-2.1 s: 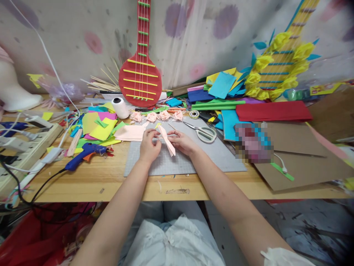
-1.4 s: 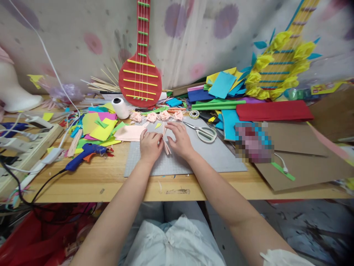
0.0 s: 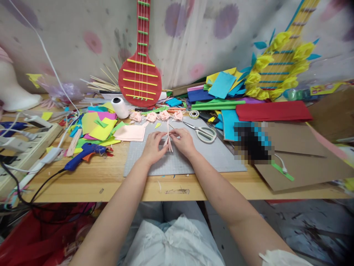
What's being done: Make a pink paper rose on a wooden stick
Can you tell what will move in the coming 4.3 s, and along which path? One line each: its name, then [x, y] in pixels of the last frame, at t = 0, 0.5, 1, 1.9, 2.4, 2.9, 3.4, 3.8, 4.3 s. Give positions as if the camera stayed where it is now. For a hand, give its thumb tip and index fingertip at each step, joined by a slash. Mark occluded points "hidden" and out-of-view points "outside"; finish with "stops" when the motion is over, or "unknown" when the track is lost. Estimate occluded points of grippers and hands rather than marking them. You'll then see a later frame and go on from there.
pink folded paper flower: [169, 139] [164, 138] [163, 139] [162, 137] stops
white power bank: hidden hidden hidden outside outside [318, 154] [262, 143] [222, 135] [214, 149]
left hand: [168, 145]/[167, 134] [161, 138]/[161, 138] [163, 139]/[163, 139] [160, 138]/[159, 136] [186, 125]/[195, 114] [207, 131]/[216, 126] [236, 150]/[246, 141] [221, 154]/[221, 145] [201, 143]/[196, 132]
right hand: [171, 136]/[168, 134] [163, 144]/[162, 134] [166, 140]/[163, 138] [177, 137]/[176, 137] [321, 144]/[314, 141] unknown

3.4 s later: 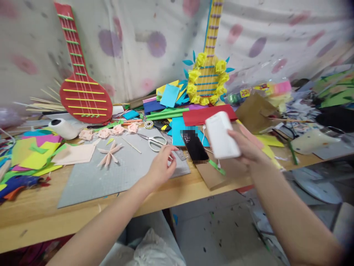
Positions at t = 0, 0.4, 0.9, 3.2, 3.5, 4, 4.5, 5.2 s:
white power bank: [194, 149] [160, 147] [156, 161] [164, 171] [164, 171] [164, 171] [164, 171] [166, 176]
black smartphone: [194, 145] [194, 145] [194, 145] hidden [166, 138] [132, 147] [128, 149] [145, 154]
left hand: [171, 160]/[177, 150] [157, 165]/[156, 157] [143, 157]/[138, 147] unknown

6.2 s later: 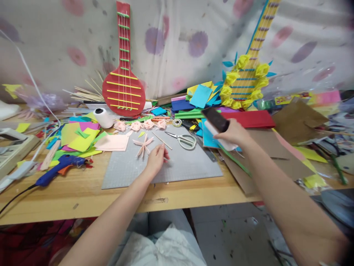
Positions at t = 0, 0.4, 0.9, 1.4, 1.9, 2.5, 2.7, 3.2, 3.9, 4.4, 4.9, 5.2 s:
white power bank: [221, 138] [237, 128] [236, 132] stops
black smartphone: [216, 120] [234, 113] [235, 119] stops
left hand: [166, 144]/[167, 152] [157, 143]/[158, 152] [135, 138]/[138, 144] [142, 151]/[143, 141] [143, 149]/[143, 148] [146, 153]/[145, 153] [146, 152]/[145, 153] [142, 151]/[142, 150] [136, 149]/[136, 148] [126, 151]/[129, 138] [143, 156]/[148, 147] [143, 153]/[139, 144]
right hand: [213, 137]/[226, 124] [225, 123]/[247, 116] [199, 125]/[206, 117] [146, 148]/[145, 141] [145, 149]/[145, 147] [146, 152]/[146, 153] [146, 152]/[147, 153] [151, 150]/[150, 151] [156, 147]/[152, 147] [165, 141]/[163, 136] [166, 143]/[164, 143] [167, 146]/[166, 142]

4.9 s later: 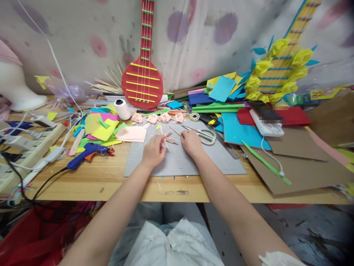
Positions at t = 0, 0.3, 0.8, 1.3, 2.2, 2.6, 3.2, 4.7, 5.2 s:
left hand: [162, 148]/[167, 139] [161, 145]/[158, 136] [158, 142]/[158, 136] [155, 141]/[156, 136] [162, 143]/[164, 142] [163, 145]/[166, 142] [163, 147]/[164, 141] [162, 145]/[166, 138] [163, 144]/[166, 138]
right hand: [183, 136]/[181, 136] [185, 139]/[183, 136] [189, 137]/[186, 134] [167, 143]/[166, 141] [171, 139]/[166, 136] [165, 140]/[167, 134] [168, 146]/[161, 141] [167, 144]/[164, 142] [167, 143]/[164, 142]

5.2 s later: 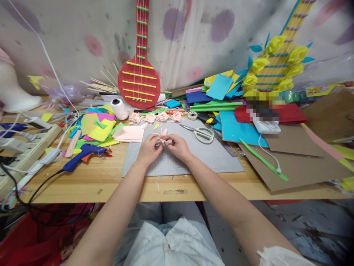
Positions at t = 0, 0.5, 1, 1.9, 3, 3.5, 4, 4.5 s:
right hand: [165, 143]/[162, 142] [167, 144]/[163, 142] [164, 144]/[164, 141] [164, 144]/[160, 137] [165, 140]/[169, 144] [163, 140]/[169, 146] [164, 140]/[171, 150] [169, 138]/[168, 138]

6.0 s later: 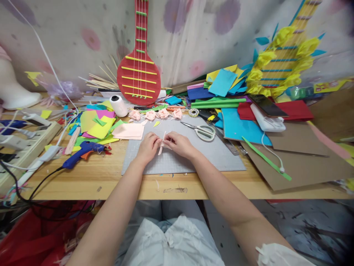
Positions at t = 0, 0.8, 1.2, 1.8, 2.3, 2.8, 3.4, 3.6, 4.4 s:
pink folded paper flower: [163, 143] [165, 142] [163, 142] [164, 128] [155, 133] [162, 134] [173, 126] stops
left hand: [160, 139]/[161, 143] [164, 143]/[162, 144] [163, 142]/[162, 142] [164, 135]/[164, 140] [159, 134]/[159, 133] [167, 135]/[167, 135] [175, 128]/[171, 129] [174, 129]/[172, 129] [173, 132]/[171, 132]
right hand: [164, 141]/[165, 143] [166, 141]/[167, 144] [167, 139]/[166, 142] [167, 134]/[166, 134] [163, 138]/[160, 137] [167, 135]/[167, 134] [174, 129]/[175, 130] [176, 128]/[177, 128] [178, 130]/[178, 123]

